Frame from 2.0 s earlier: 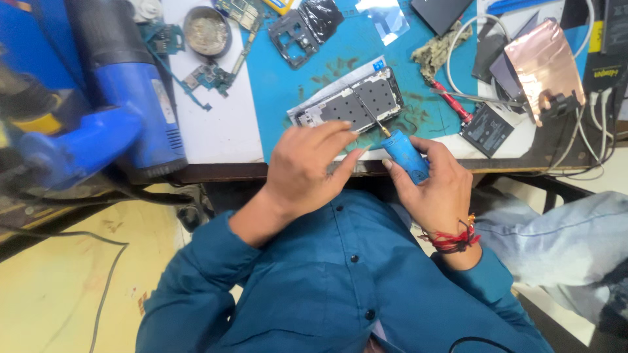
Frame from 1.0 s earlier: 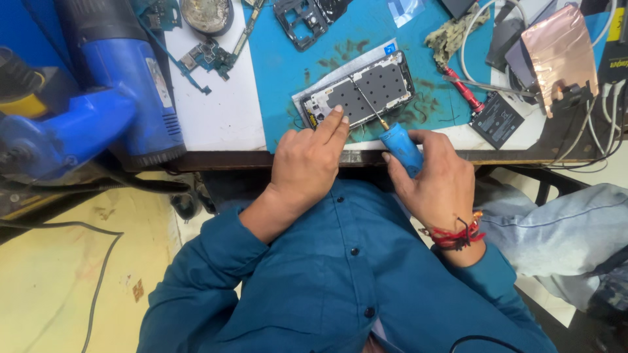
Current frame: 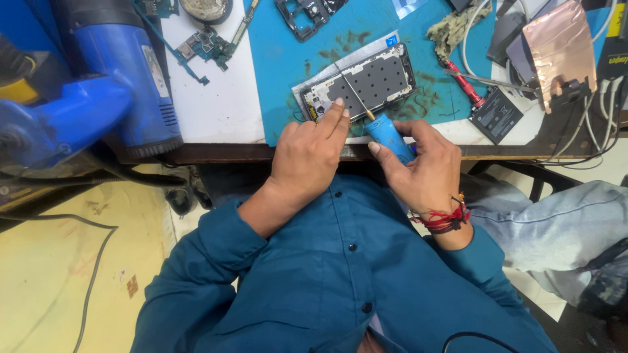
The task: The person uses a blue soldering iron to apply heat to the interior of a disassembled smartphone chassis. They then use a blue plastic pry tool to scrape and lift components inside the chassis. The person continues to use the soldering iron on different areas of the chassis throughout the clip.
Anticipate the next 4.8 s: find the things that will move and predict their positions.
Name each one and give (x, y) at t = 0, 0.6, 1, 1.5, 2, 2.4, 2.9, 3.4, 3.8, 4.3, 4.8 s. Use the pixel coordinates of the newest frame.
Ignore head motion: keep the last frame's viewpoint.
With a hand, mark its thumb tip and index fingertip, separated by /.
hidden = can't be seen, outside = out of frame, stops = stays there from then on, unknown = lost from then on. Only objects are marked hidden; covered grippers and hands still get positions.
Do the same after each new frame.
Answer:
blue soldering iron with thin metal tip: (389, 138) (380, 136) (376, 136) (372, 138) (374, 139) (374, 141) (397, 144) (382, 149) (388, 142) (446, 126) (375, 151)
disassembled smartphone chassis: (358, 86) (358, 89) (365, 86) (373, 83) stops
left hand: (333, 136)/(344, 109) (331, 138)/(305, 102) (335, 134)/(316, 107) (342, 130)/(325, 102) (341, 129)/(326, 103) (340, 129)/(326, 102) (341, 128)/(326, 102) (340, 128)/(324, 102) (341, 128)/(325, 102) (340, 128)/(324, 102) (340, 127)/(309, 87)
right hand: (376, 144)/(397, 130) (367, 145)/(387, 127) (363, 146)/(384, 126) (360, 147)/(379, 128) (361, 149)/(381, 130) (362, 153)/(380, 132) (381, 151)/(404, 132) (368, 159)/(391, 138) (376, 151)/(399, 131) (431, 127)/(456, 120) (363, 161)/(382, 141)

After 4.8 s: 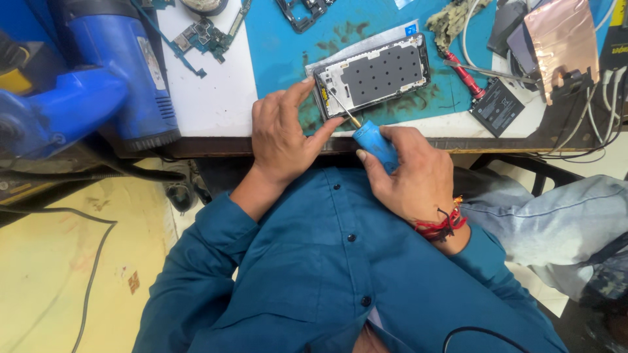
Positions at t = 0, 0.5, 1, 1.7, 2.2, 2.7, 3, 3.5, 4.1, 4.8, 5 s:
blue soldering iron with thin metal tip: (375, 144) (385, 170) (424, 157) (427, 147) (417, 142) (412, 146) (410, 144) (418, 127) stops
disassembled smartphone chassis: (372, 76) (373, 75) (369, 76) (348, 75) (283, 65) (322, 75) (340, 63) (340, 78) (345, 87) stops
left hand: (340, 121)/(308, 80) (339, 124)/(309, 79) (337, 125)/(312, 52) (317, 111)/(289, 21) (228, 72)/outside (375, 56)/(376, 18) (372, 96)/outside (347, 111)/(327, 43) (356, 119)/(331, 59) stops
right hand: (362, 155)/(382, 134) (373, 177)/(390, 155) (409, 159)/(436, 145) (415, 153)/(437, 138) (402, 150)/(423, 131) (399, 152)/(418, 132) (396, 149)/(415, 129) (399, 130)/(426, 114) (403, 125)/(430, 107) (402, 127)/(426, 109) (400, 130)/(426, 110)

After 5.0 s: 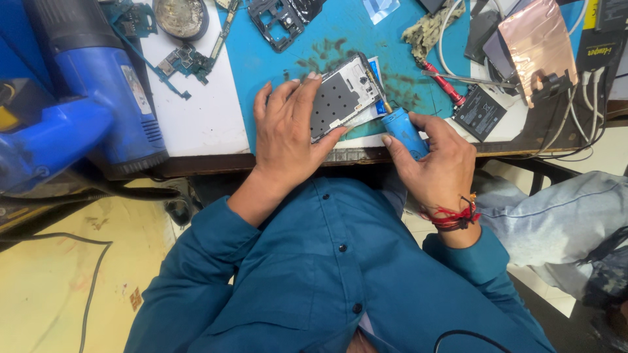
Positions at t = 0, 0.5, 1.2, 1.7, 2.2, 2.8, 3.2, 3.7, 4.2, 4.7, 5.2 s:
blue soldering iron with thin metal tip: (403, 132) (403, 132) (397, 125) (395, 120) (430, 130) (538, 140) (398, 134) (385, 135) (405, 133) (569, 188) (384, 143)
disassembled smartphone chassis: (332, 101) (331, 101) (329, 100) (330, 100) (334, 99) (334, 98) (330, 103) (349, 97) stops
left hand: (345, 129)/(315, 76) (346, 129)/(315, 76) (344, 130)/(320, 78) (345, 130)/(322, 79) (347, 130)/(323, 86) (349, 131)/(309, 64) (323, 145)/(273, 82) (337, 140)/(296, 75) (338, 137)/(306, 75) (339, 137)/(301, 73) (330, 141)/(275, 75)
right hand: (387, 139)/(411, 118) (386, 138)/(410, 120) (383, 131)/(404, 112) (383, 125)/(401, 108) (418, 140)/(439, 119) (518, 149)/(560, 127) (386, 140)/(402, 120) (375, 141)/(391, 121) (397, 143)/(411, 121) (556, 165)/(594, 142) (373, 152)/(391, 130)

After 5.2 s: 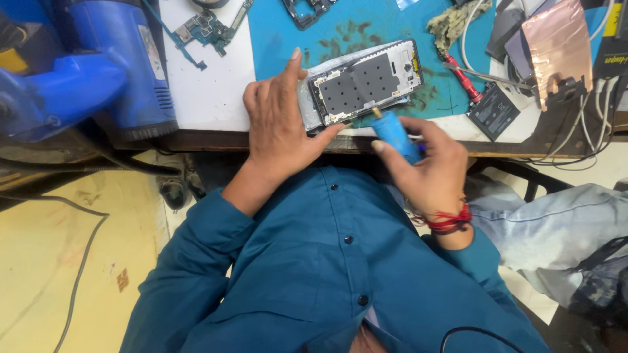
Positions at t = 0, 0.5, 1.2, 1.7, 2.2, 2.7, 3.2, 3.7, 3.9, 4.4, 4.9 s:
blue soldering iron with thin metal tip: (394, 135) (385, 143) (377, 138) (386, 134) (376, 137) (317, 151) (320, 158) (326, 156) (330, 157) (341, 157) (337, 153)
flat blue pry tool with blade: hidden hidden hidden hidden hidden hidden hidden (548, 41) (440, 64) (369, 131) (382, 120)
left hand: (340, 130)/(293, 55) (340, 133)/(299, 59) (342, 129)/(325, 93) (342, 129)/(324, 90) (331, 130)/(297, 82) (311, 120)/(328, 107) (337, 152)/(339, 124) (348, 156)/(345, 121) (350, 158)/(350, 123) (361, 163)/(354, 135) (357, 158)/(349, 131)
right hand: (382, 144)/(402, 123) (369, 152)/(391, 129) (362, 144)/(384, 124) (372, 140)/(394, 120) (366, 150)/(387, 124) (348, 168)/(352, 143) (524, 20)/(528, 22) outside (444, 85)/(427, 92) (414, 110)/(411, 105) (429, 103)/(423, 98)

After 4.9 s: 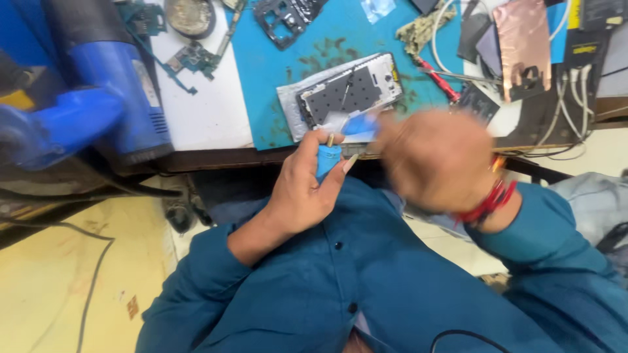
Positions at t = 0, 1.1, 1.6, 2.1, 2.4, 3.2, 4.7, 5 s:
blue soldering iron with thin metal tip: (328, 162) (311, 156) (307, 152) (310, 163) (306, 200) (250, 178) (404, 39) (404, 39)
disassembled smartphone chassis: (350, 93) (350, 93) (350, 93) (350, 93) (350, 93) (350, 93) (345, 105) (347, 105)
flat blue pry tool with blade: (361, 125) (349, 109) (339, 119) (376, 25) stops
left hand: (348, 165)/(337, 139) (330, 159)/(319, 131) (327, 151)/(315, 119) (333, 168)/(319, 139) (323, 214)/(318, 192) (276, 183)/(271, 159) (323, 139)/(303, 77) (323, 139)/(303, 81)
right hand: (408, 106)/(402, 102) (378, 103)/(384, 98) (375, 86)/(385, 101) (352, 133)/(349, 101) (374, 187)/(366, 174) (435, 200)/(444, 192) (333, 92)/(330, 72) (331, 86)/(325, 70)

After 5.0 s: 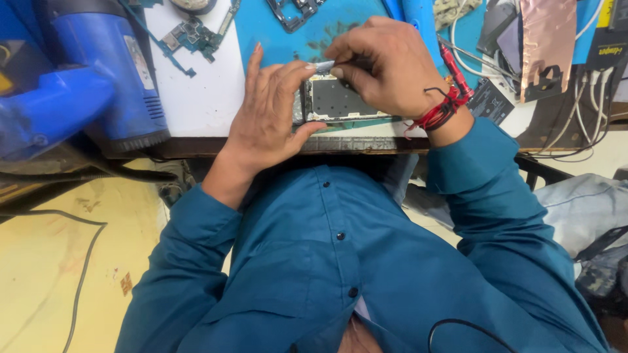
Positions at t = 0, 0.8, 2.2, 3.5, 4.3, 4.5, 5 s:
right hand: (338, 73)/(333, 57) (331, 53)/(347, 42) (354, 70)/(346, 58) (340, 70)/(340, 64) (341, 50)/(357, 50) (342, 49)/(367, 52) (412, 4)/(410, 18)

